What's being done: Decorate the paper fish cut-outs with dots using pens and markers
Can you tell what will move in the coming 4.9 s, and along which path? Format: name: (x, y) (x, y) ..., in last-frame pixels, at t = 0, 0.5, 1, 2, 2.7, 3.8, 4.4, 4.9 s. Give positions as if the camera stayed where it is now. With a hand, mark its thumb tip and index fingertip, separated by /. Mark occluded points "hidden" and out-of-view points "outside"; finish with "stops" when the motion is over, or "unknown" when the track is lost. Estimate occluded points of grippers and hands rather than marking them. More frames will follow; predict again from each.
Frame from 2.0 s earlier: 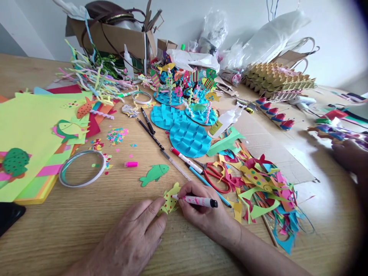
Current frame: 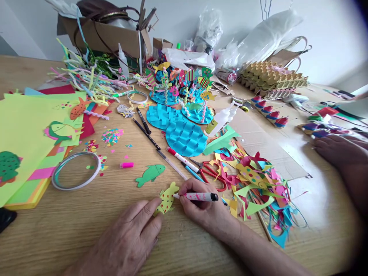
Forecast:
white and pink marker: (197, 196) (195, 197) (195, 197) (195, 197) (196, 197) (196, 198) (200, 194) (172, 169)
left hand: (151, 226)/(162, 221) (155, 226)/(162, 220) (149, 224)/(166, 212) (156, 217)/(169, 208) (153, 219)/(169, 208) (154, 219)/(169, 208) (153, 217)/(170, 208) (160, 213)/(169, 206)
right hand: (183, 197)/(181, 199) (182, 198)/(181, 202) (182, 198)/(180, 201) (182, 197)/(181, 201) (183, 197)/(182, 200) (183, 198)/(180, 202) (186, 191)/(183, 196) (178, 170)/(159, 168)

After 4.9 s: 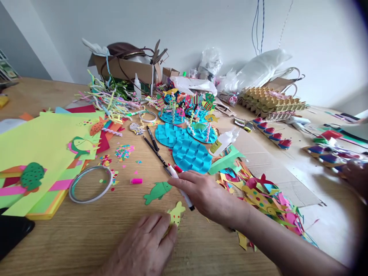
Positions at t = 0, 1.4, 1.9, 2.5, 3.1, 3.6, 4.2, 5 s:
white and pink marker: (180, 187) (157, 177) stops
clear black gel pen: hidden (212, 213) (223, 219) (216, 236) (215, 239) stops
left hand: (167, 234)/(175, 227) (156, 237)/(174, 231) (155, 238)/(175, 231) (158, 238)/(174, 230) (159, 237)/(174, 229) (157, 236)/(175, 228) (157, 237)/(175, 229) (160, 238)/(174, 228)
right hand: (185, 188)/(167, 186) (196, 185)/(187, 187) (196, 209)/(200, 214) (193, 223)/(189, 227) (192, 222)/(186, 226) stops

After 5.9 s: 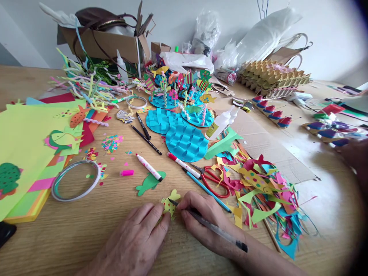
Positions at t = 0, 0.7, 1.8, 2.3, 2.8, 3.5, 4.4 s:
clear black gel pen: (209, 225) (209, 223) (208, 224) (208, 222) (209, 222) (208, 222) (217, 216)
right hand: (186, 211)/(181, 216) (187, 210)/(182, 215) (186, 211)/(181, 216) (186, 211)/(182, 215) (186, 210)/(182, 215) (187, 211)/(183, 216) (191, 207)/(185, 209)

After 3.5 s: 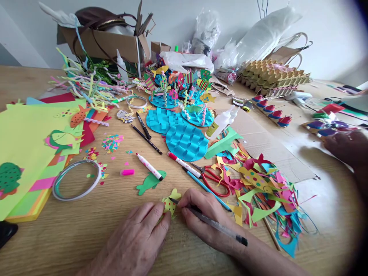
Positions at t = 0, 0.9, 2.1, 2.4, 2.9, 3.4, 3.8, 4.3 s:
clear black gel pen: (209, 221) (217, 215) (216, 222) stops

